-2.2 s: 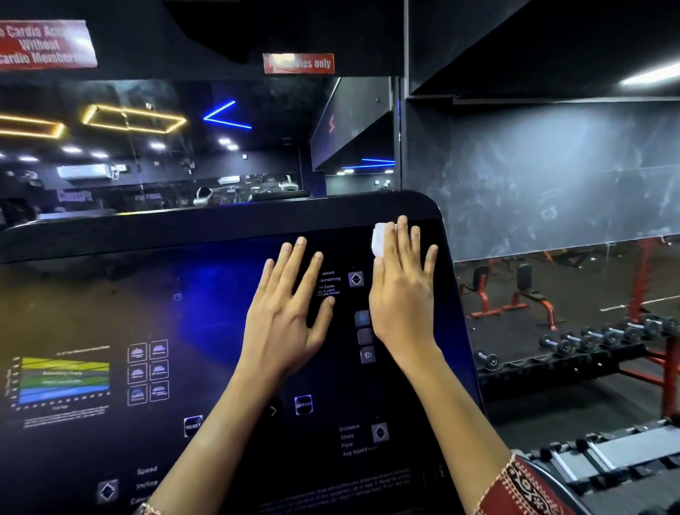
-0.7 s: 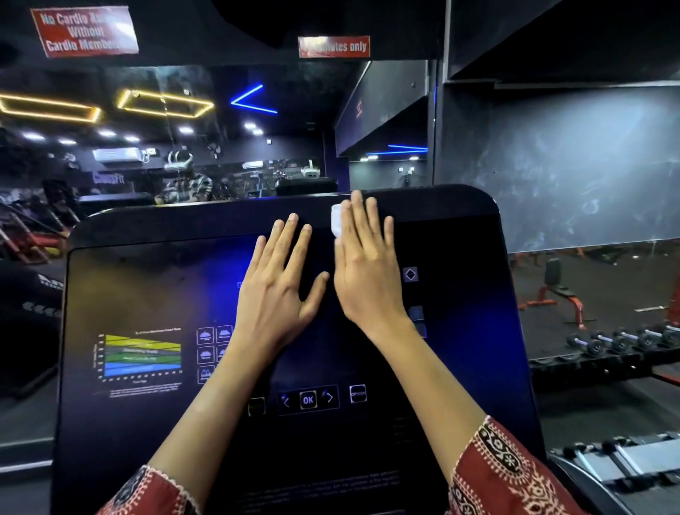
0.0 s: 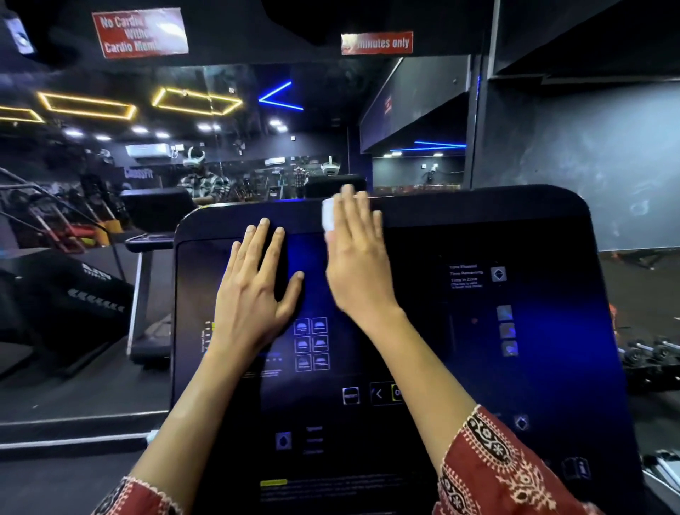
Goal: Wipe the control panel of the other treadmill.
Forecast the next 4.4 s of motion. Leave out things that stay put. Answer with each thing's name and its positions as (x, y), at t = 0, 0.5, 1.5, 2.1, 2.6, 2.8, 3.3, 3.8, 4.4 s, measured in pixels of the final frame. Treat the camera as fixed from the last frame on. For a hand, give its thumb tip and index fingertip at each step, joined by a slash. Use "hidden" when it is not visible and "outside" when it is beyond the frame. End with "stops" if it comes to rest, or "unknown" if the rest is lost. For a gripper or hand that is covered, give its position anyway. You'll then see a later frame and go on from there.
folded white wipe: (330, 214) (246, 234) (211, 275) (243, 304) (296, 265) (292, 273) (374, 269) (404, 260) (451, 309)
left hand: (296, 268)/(273, 229) (225, 281)/(202, 240) (182, 306)/(173, 269) (192, 322)/(185, 283) (222, 323)/(211, 279) (249, 325)/(238, 282) (281, 327)/(268, 284) (302, 326)/(287, 283) (349, 331)/(332, 287)
right hand: (329, 237)/(331, 201) (259, 250)/(259, 213) (224, 290)/(226, 250) (269, 334)/(248, 300) (310, 289)/(314, 257) (287, 315)/(304, 275) (372, 295)/(386, 260) (381, 290)/(393, 255) (446, 338)/(459, 303)

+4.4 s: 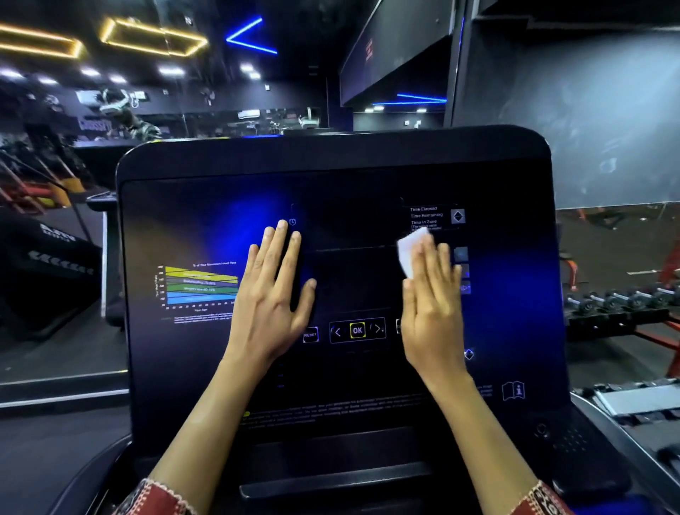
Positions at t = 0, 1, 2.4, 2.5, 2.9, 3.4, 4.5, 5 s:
folded white wipe: (412, 251) (470, 230) (475, 202) (476, 239) (481, 284) (547, 316) (513, 404) (494, 411)
left hand: (310, 273)/(293, 230) (402, 256)/(385, 214) (444, 255)/(431, 213) (444, 256)/(431, 215) (439, 298)/(426, 255) (442, 337)/(431, 296) (432, 389)/(423, 345) (419, 408)/(412, 363)
right hand: (406, 279)/(420, 245) (475, 257)/(488, 222) (479, 236)/(483, 200) (491, 261)/(489, 227) (495, 308)/(496, 274) (528, 338)/(544, 307) (525, 428)/(520, 390) (522, 433)/(509, 399)

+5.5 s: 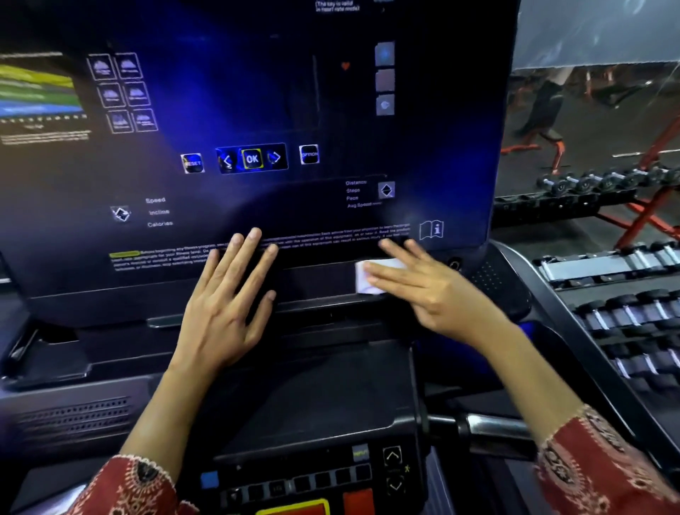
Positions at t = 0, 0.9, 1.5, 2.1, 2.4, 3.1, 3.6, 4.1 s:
folded white wipe: (376, 276) (271, 256) (301, 238) (330, 244) (335, 193) (241, 85) (356, 141) (383, 80)
left hand: (268, 283)/(265, 241) (181, 278)/(157, 233) (209, 269)/(188, 223) (265, 249)/(244, 199) (259, 231)/(232, 181) (227, 190)/(190, 134) (253, 199)/(216, 142) (304, 187)/(279, 130)
right hand: (418, 285)/(369, 267) (279, 285)/(259, 253) (337, 253)/(331, 221) (336, 262)/(338, 228) (340, 217)/(345, 181) (256, 126)/(241, 82) (358, 169)/(370, 127) (379, 127)/(386, 76)

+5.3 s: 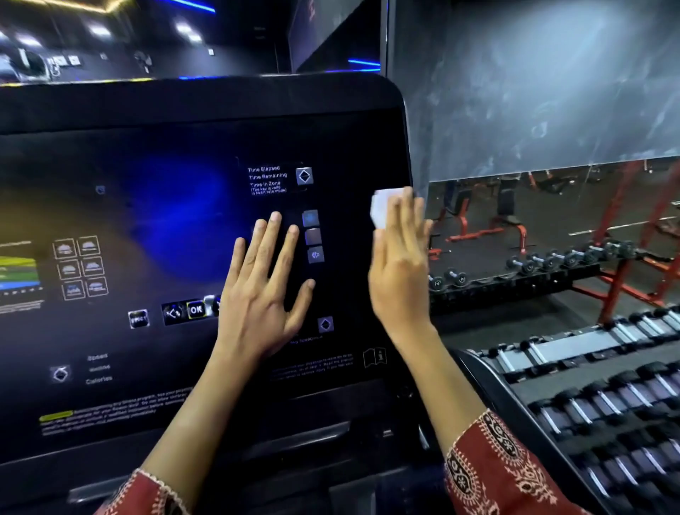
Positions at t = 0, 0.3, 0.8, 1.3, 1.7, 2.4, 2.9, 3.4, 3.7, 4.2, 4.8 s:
folded white wipe: (387, 208) (368, 192) (250, 239) (284, 136) (353, 121) (163, 124) (77, 127) (210, 143) (212, 192) (180, 175) (31, 157)
left hand: (306, 271)/(286, 221) (278, 254)/(254, 206) (220, 251)/(191, 201) (212, 204)/(185, 151) (230, 180)/(205, 125) (163, 173)/(133, 117) (85, 188)/(50, 130) (97, 208)/(67, 154) (121, 222)/(92, 170) (86, 234)/(53, 181) (15, 251)/outside
right hand: (372, 233)/(387, 198) (362, 212)/(379, 179) (273, 247)/(271, 212) (285, 156)/(299, 120) (350, 141)/(373, 108) (192, 146)/(192, 101) (108, 152)/(96, 106) (205, 171)/(221, 132) (219, 214)/(227, 174) (189, 190)/(199, 152) (51, 185)/(51, 140)

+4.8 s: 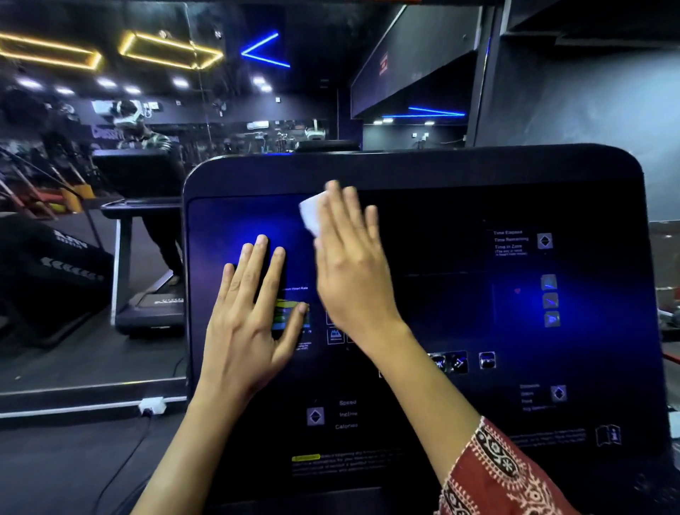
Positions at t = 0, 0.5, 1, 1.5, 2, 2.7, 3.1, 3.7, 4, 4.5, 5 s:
folded white wipe: (314, 213) (370, 245) (357, 356) (353, 346) (431, 374) (454, 358) (442, 417) (350, 482) (289, 494) (210, 413) (266, 479)
left hand: (298, 296)/(272, 247) (299, 320)/(276, 269) (313, 374)/(293, 321) (311, 406)/(287, 356) (347, 442)/(321, 388) (379, 447)/(353, 396) (357, 473)/(335, 420) (286, 499)/(262, 446) (229, 509)/(199, 454) (198, 503)/(172, 447) (218, 480)/(189, 425)
right hand: (328, 239)/(330, 199) (375, 268)/(382, 228) (356, 379)/(358, 335) (372, 364)/(366, 324) (428, 405)/(431, 362) (464, 381)/(472, 343) (454, 439)/(454, 395) (368, 495)/(355, 449) (309, 502)/(284, 466) (238, 416)/(219, 381) (290, 484)/(270, 444)

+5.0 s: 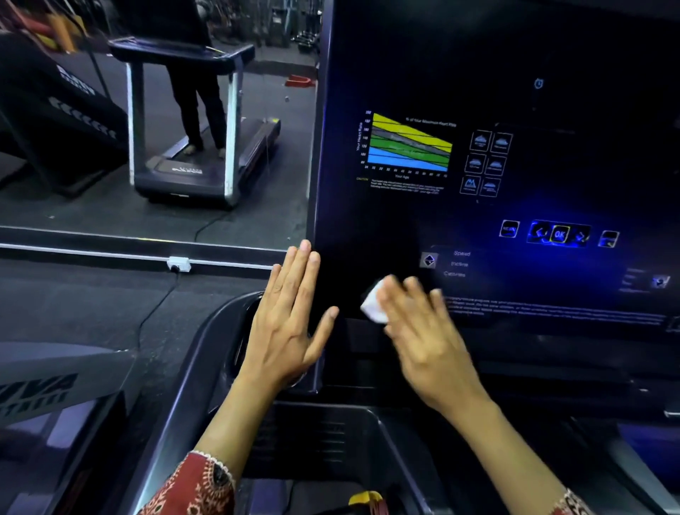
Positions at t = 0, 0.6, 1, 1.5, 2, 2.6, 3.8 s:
folded white wipe: (376, 303) (364, 164) (384, 182) (519, 130) (559, 59) (499, 17) outside
left hand: (331, 297)/(308, 247) (340, 267)/(312, 213) (354, 240)/(331, 184) (410, 192)/(397, 131) (438, 140)/(422, 72) (464, 90)/(445, 13) (343, 110)/(311, 47)
right hand: (394, 312)/(387, 275) (372, 192)/(366, 146) (407, 203)/(404, 158) (524, 154)/(544, 107) (537, 93)/(559, 44) (522, 47)/outside (358, 28)/outside

